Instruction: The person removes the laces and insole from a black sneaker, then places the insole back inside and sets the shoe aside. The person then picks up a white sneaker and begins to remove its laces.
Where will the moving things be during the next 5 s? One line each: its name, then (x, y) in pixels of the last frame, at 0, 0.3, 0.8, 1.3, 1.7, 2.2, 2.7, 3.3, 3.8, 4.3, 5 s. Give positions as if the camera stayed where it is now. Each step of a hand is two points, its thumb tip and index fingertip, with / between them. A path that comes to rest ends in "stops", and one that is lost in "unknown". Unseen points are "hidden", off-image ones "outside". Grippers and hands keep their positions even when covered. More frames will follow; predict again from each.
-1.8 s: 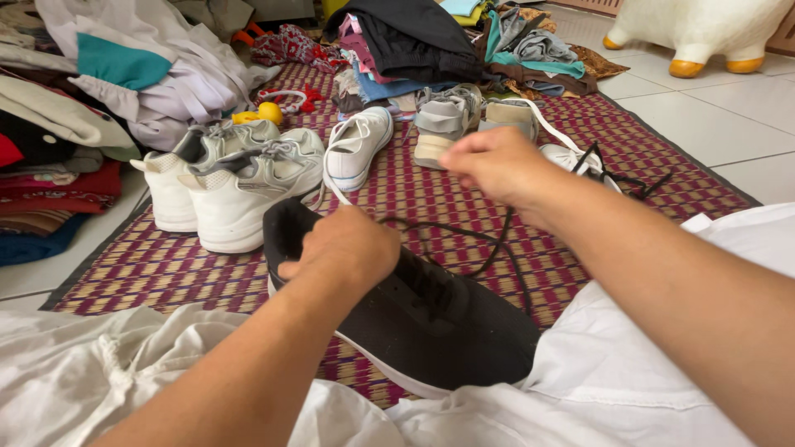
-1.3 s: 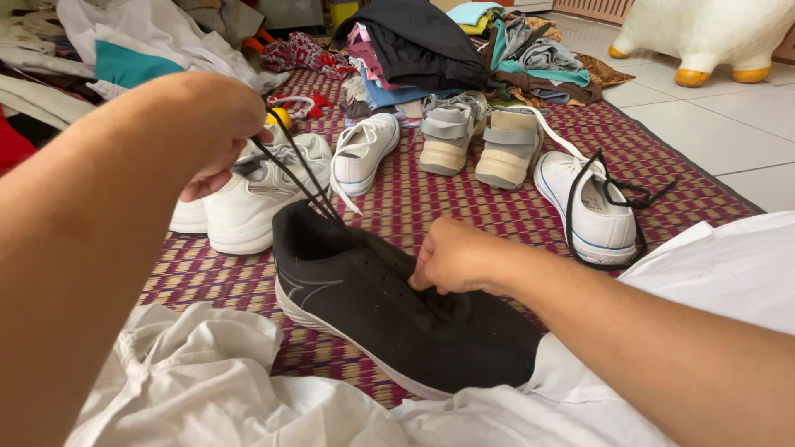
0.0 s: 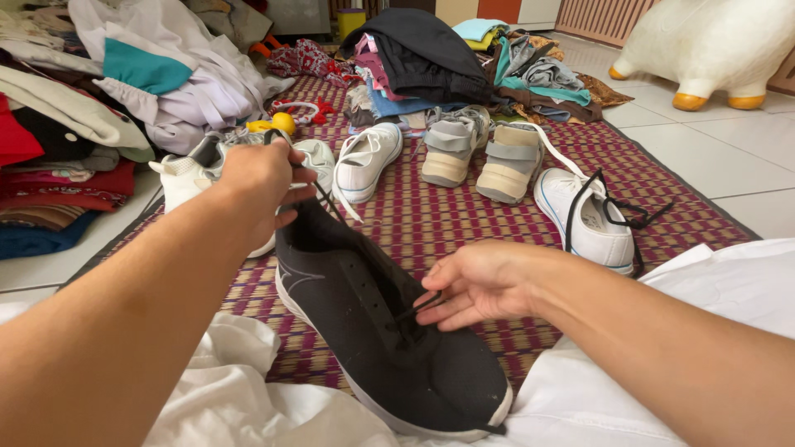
black sneaker with white sole: (385, 323) (390, 321) (400, 318) (390, 325) (392, 320) (394, 324) (393, 322) (395, 320) (399, 320) stops
black shoelace: (333, 209) (334, 208) (350, 214) (400, 286) (423, 291) (447, 296) (433, 296) (422, 299) (447, 283) (425, 279) (475, 285)
left hand: (282, 147)/(300, 161) (291, 144)/(301, 160) (303, 146)/(314, 162) (316, 163)/(322, 176) (325, 169)/(333, 183) (335, 188)/(342, 197) (342, 188)/(347, 199) (355, 219)/(350, 224) (385, 279)/(385, 274) (409, 265)/(376, 258) (415, 330)/(409, 314)
right hand: (420, 280)/(414, 292) (410, 289)/(426, 304) (450, 299)/(458, 299) (462, 298)/(461, 299) (418, 279)/(415, 273) (496, 314)/(507, 312) (438, 284)/(446, 293) (416, 284)/(426, 281) (468, 309)/(488, 310) (425, 278)/(431, 277) (461, 221)/(468, 228)

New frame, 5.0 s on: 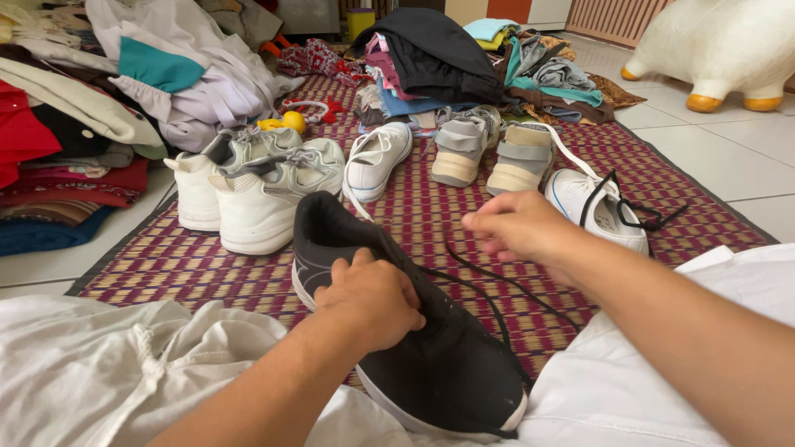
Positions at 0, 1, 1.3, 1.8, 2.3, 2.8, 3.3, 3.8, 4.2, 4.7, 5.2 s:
black sneaker with white sole: (405, 318) (402, 319) (396, 286) (403, 286) (404, 300) (406, 295) stops
black shoelace: (478, 283) (417, 251) (433, 294) (431, 279) (435, 277) (458, 274) (475, 262) (465, 264) (470, 301) (478, 226) (441, 294)
left hand: (418, 328)/(411, 312) (377, 264)/(364, 250) (366, 244)/(363, 236) (397, 270)/(396, 245) (391, 283)/(394, 258) (395, 295)/(401, 263) (395, 294)/(401, 262) (393, 299)/(401, 269) (393, 298)/(405, 262) stops
right hand: (465, 219)/(471, 227) (409, 336)/(418, 317) (416, 278)/(421, 274) (425, 283)/(447, 280) (435, 311)/(447, 306) (488, 254)/(488, 266) (414, 306)/(449, 309) (510, 195)/(519, 210) (429, 272)/(442, 259) (497, 173)/(492, 181) (433, 297)/(450, 286)

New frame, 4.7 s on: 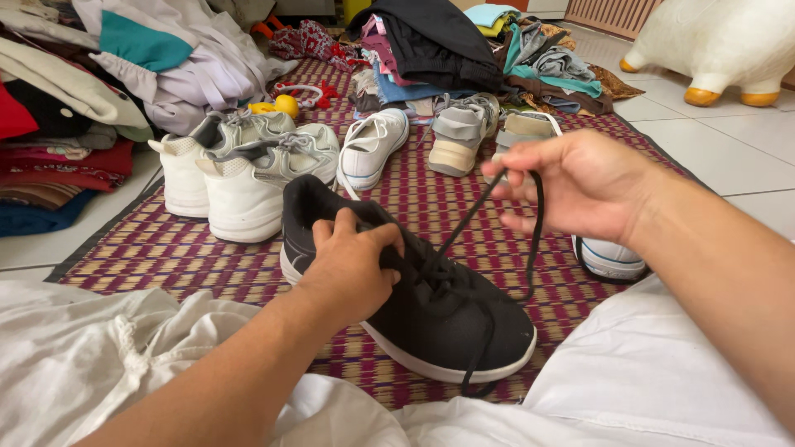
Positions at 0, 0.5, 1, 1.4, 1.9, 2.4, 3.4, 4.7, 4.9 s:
black shoelace: (478, 217) (438, 286) (499, 209) (471, 310) (471, 313) (529, 258) (449, 263) (442, 268) (442, 258)
left hand: (393, 285)/(402, 254) (392, 287)/(402, 254) (395, 287)/(402, 257) (395, 289)/(401, 258) (395, 286)/(403, 251) (389, 311)/(400, 263) (442, 290)/(406, 257) (427, 112)/(447, 155) (369, 98)/(399, 126)
right hand: (500, 163)/(493, 171) (430, 289)/(447, 278) (520, 178)/(516, 193) (439, 248)/(453, 235) (361, 243)/(373, 242) (502, 192)/(504, 190) (438, 270)/(449, 275) (467, 324)/(444, 331) (457, 338)/(455, 361)

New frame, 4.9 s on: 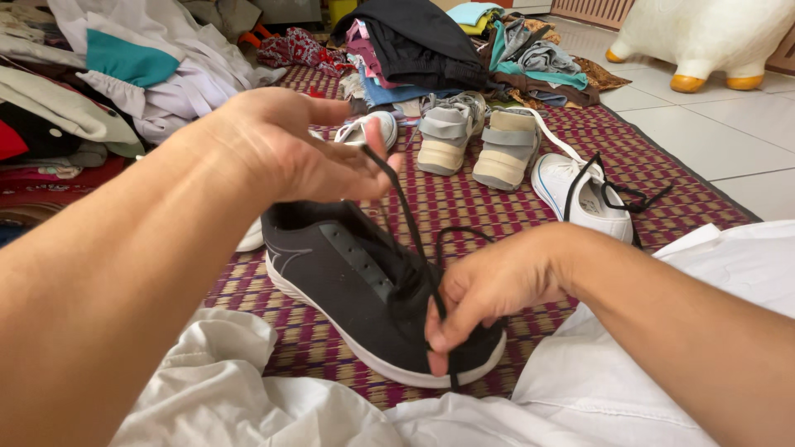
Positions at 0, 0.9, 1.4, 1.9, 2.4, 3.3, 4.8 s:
black shoelace: (425, 261) (318, 212) (260, 192) (262, 191) (418, 273) (444, 265) (448, 263)
left hand: (344, 108)/(375, 133) (248, 135)/(225, 113) (373, 237)/(342, 229) (383, 241)/(327, 215) (374, 249)/(352, 234) (373, 241)/(349, 231) (365, 243)/(350, 225)
right hand: (441, 339)/(441, 363) (406, 254)/(426, 265) (409, 276)/(423, 283) (407, 277)/(422, 275) (431, 245)/(433, 269) (449, 229)/(448, 236) (467, 234)/(474, 226)

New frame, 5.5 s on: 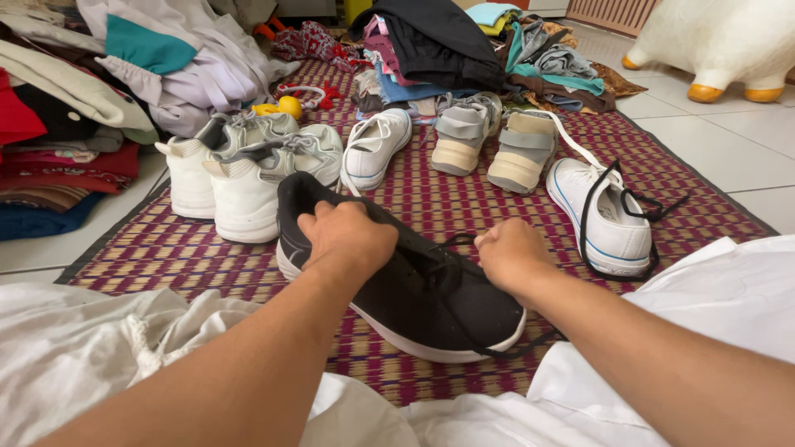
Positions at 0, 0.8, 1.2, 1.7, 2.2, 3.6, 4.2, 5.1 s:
black sneaker with white sole: (397, 276) (397, 272) (401, 275) (400, 278) (400, 278) (401, 278) (399, 278) (381, 262)
black shoelace: (457, 261) (497, 272) (507, 260) (448, 241) (415, 123) (413, 207) (411, 212) (413, 222)
left hand: (387, 234)/(369, 218) (443, 259)/(404, 215) (431, 264)/(420, 258) (437, 224)/(432, 246) outside/(310, 13) (413, 304)/(413, 264) (419, 323)/(413, 253) (415, 331)/(360, 219)
right hand: (475, 238)/(477, 249) (493, 199)/(485, 206) (503, 215)/(503, 218) (440, 265)/(431, 257) (467, 190)/(465, 201) (471, 255)/(470, 249) (431, 301)/(432, 288) (406, 305)/(409, 285)

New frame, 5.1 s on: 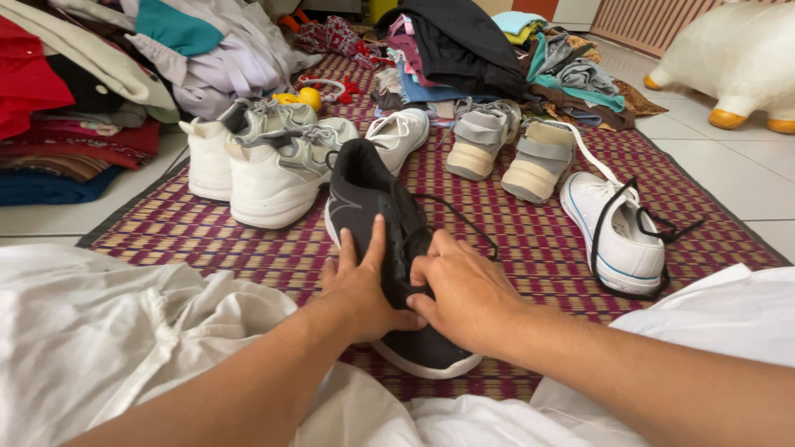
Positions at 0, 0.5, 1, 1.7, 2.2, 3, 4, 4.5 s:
black shoelace: (429, 223) (454, 194) (458, 118) (458, 99) (436, 139) (405, 200) (410, 211) (414, 181)
left hand: (422, 331)/(375, 217) (417, 335)/(379, 226) (417, 333)/(379, 224) (418, 332)/(380, 224) (444, 296)/(409, 201) (429, 110)/(438, 138) (434, 322)/(343, 284) (405, 239)/(377, 199)
right hand: (415, 305)/(420, 285) (507, 110)/(521, 137) outside/(507, 19) outside outside (390, 276)/(393, 246) (419, 163)/(419, 194) (414, 143)/(397, 163)

